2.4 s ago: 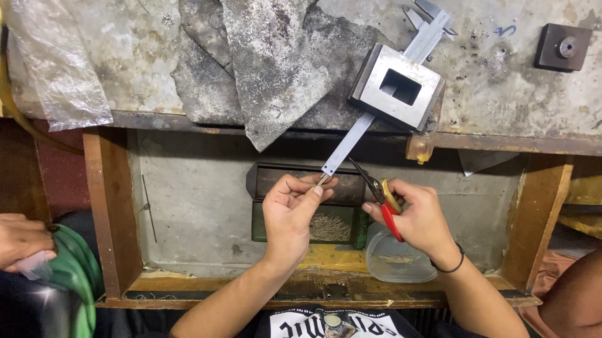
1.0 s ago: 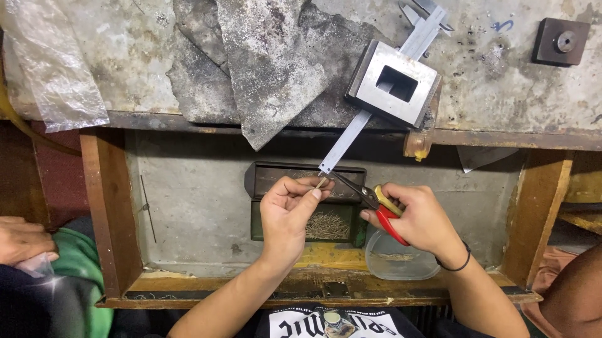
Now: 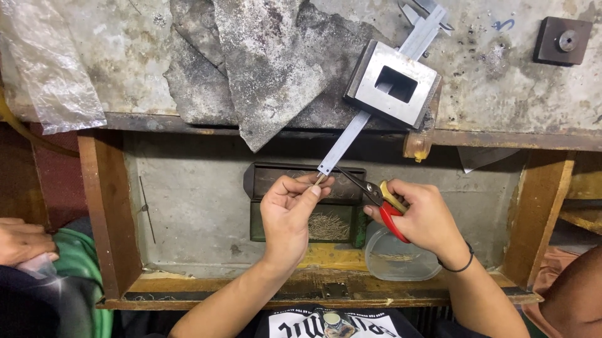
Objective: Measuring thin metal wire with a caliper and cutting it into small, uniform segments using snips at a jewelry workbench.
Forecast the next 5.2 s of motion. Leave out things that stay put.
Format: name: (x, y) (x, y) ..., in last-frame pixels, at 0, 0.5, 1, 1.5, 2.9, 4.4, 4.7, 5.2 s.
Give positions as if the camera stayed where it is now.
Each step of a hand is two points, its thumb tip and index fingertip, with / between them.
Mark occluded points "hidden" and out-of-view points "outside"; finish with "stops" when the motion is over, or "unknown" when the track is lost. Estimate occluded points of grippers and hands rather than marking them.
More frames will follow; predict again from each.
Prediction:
snips with red and yellow handles: (377, 197) (377, 213) (369, 211) (366, 206) (354, 230) (345, 228) stops
small bundle of thin metal wires: (319, 180) (319, 180) (320, 179) (319, 180) (311, 209) stops
left hand: (318, 187)/(311, 189) (318, 188)/(310, 190) (319, 186)/(311, 189) (318, 188)/(311, 189) (312, 213)/(302, 218) stops
right hand: (372, 210)/(388, 207) (374, 236)/(387, 225) (362, 233)/(374, 226) (356, 226)/(368, 221) (347, 246)/(363, 245) (342, 244)/(358, 243) (344, 246)/(356, 243) (339, 247)/(353, 240)

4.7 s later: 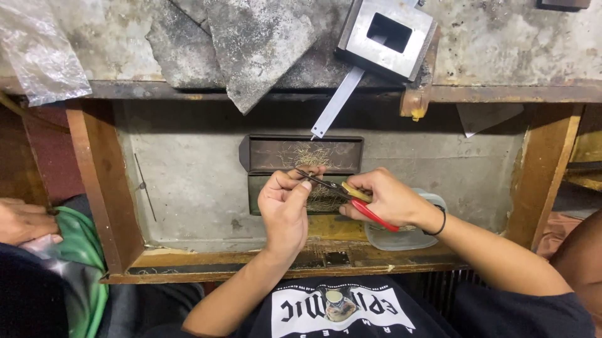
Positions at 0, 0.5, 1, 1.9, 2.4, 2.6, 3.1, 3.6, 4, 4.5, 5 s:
snips with red and yellow handles: (346, 193) (346, 195) (347, 194) (346, 191) (349, 189) (351, 189) (356, 188) (394, 172) (367, 167) (363, 173) (359, 171)
small bundle of thin metal wires: (309, 177) (310, 177) (310, 178) (310, 173) (314, 171) (314, 171) (317, 171) (318, 186) (321, 197) (318, 193) (321, 187)
left hand: (310, 182)/(300, 187) (311, 181)/(301, 188) (312, 181)/(303, 189) (311, 178)/(300, 184) (313, 176)/(305, 182) (314, 176)/(304, 182) (316, 177)/(308, 180) (318, 191)/(306, 197) (322, 201)/(311, 207) (320, 196)/(313, 201) (321, 191)/(317, 187)
right hand: (344, 212)/(357, 209) (339, 213)/(353, 206) (340, 213)/(355, 205) (340, 209)/(358, 203) (345, 206)/(361, 201) (346, 206)/(363, 201) (351, 206)/(368, 198) (348, 197)/(363, 182) (322, 197)/(340, 185) (323, 191)/(337, 184) (326, 184)/(340, 176)

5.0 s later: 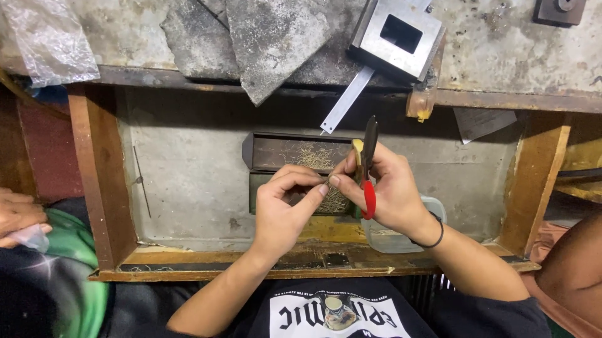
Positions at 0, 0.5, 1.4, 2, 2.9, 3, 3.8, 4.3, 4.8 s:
snips with red and yellow handles: (366, 167) (358, 175) (359, 163) (362, 164) (358, 149) (359, 145) (419, 159) (411, 162) (390, 171)
small bundle of thin metal wires: (327, 182) (325, 184) (325, 183) (323, 181) (322, 172) (322, 172) (322, 139) stops
left hand: (328, 187)/(323, 182) (326, 191)/(324, 187) (326, 189)/(324, 187) (323, 186)/(321, 184) (319, 177)/(317, 180) (319, 176)/(316, 179) (322, 147)/(316, 153) stops
right hand: (333, 180)/(347, 172) (331, 182)/(342, 174) (328, 180)/(340, 172) (327, 177)/(341, 171) (326, 167)/(337, 159) (323, 168)/(334, 160) (384, 167)/(397, 165) (381, 169)/(392, 165) (379, 190)/(387, 176)

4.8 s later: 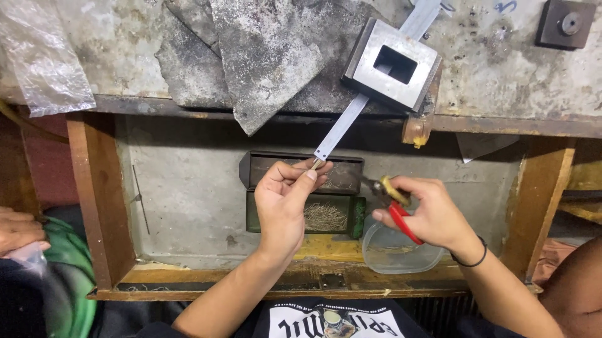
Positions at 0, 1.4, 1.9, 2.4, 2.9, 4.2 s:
snips with red and yellow handles: (386, 195) (361, 195) (359, 195) (359, 195) (352, 207) (387, 188)
small bundle of thin metal wires: (315, 164) (314, 166) (313, 165) (313, 165) (312, 182) hidden
left hand: (315, 172)/(308, 176) (312, 173)/(307, 175) (313, 174)/(306, 176) (313, 174)/(306, 176) (312, 188)/(304, 193) (304, 201)/(302, 202)
right hand: (374, 215)/(383, 201) (349, 215)/(358, 206) (346, 214)/(356, 205) (345, 212)/(356, 209) (343, 225)/(357, 222) (400, 201)/(421, 205)

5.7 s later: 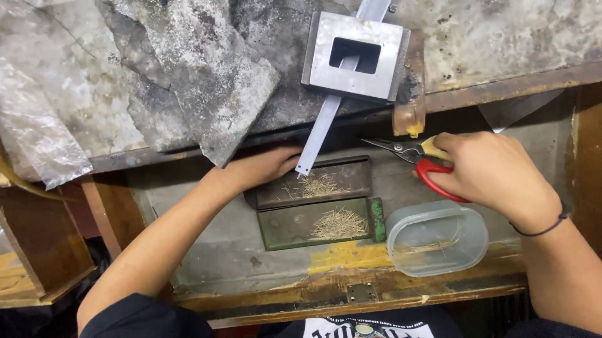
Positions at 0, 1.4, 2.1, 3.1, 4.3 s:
snips with red and yellow handles: (416, 153) (463, 194) (475, 193) (493, 195) (493, 193)
left hand: (304, 163)/(312, 154) (279, 150)/(287, 135) (306, 165)/(286, 156) (301, 158)/(293, 155) (324, 184)/(318, 170)
right hand: (433, 169)/(440, 151) (472, 220)/(483, 206) (482, 217)/(495, 203) (488, 216)/(509, 208) (480, 213)/(512, 211)

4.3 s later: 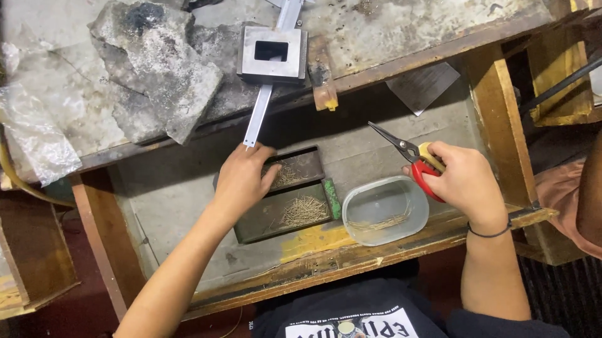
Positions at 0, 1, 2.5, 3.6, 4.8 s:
left hand: (277, 167)/(272, 156) (359, 222)/(362, 220) (380, 215)/(381, 215) (390, 213)/(395, 206) (371, 211)/(379, 206)
right hand: (406, 172)/(431, 168) (421, 172)/(429, 161) stops

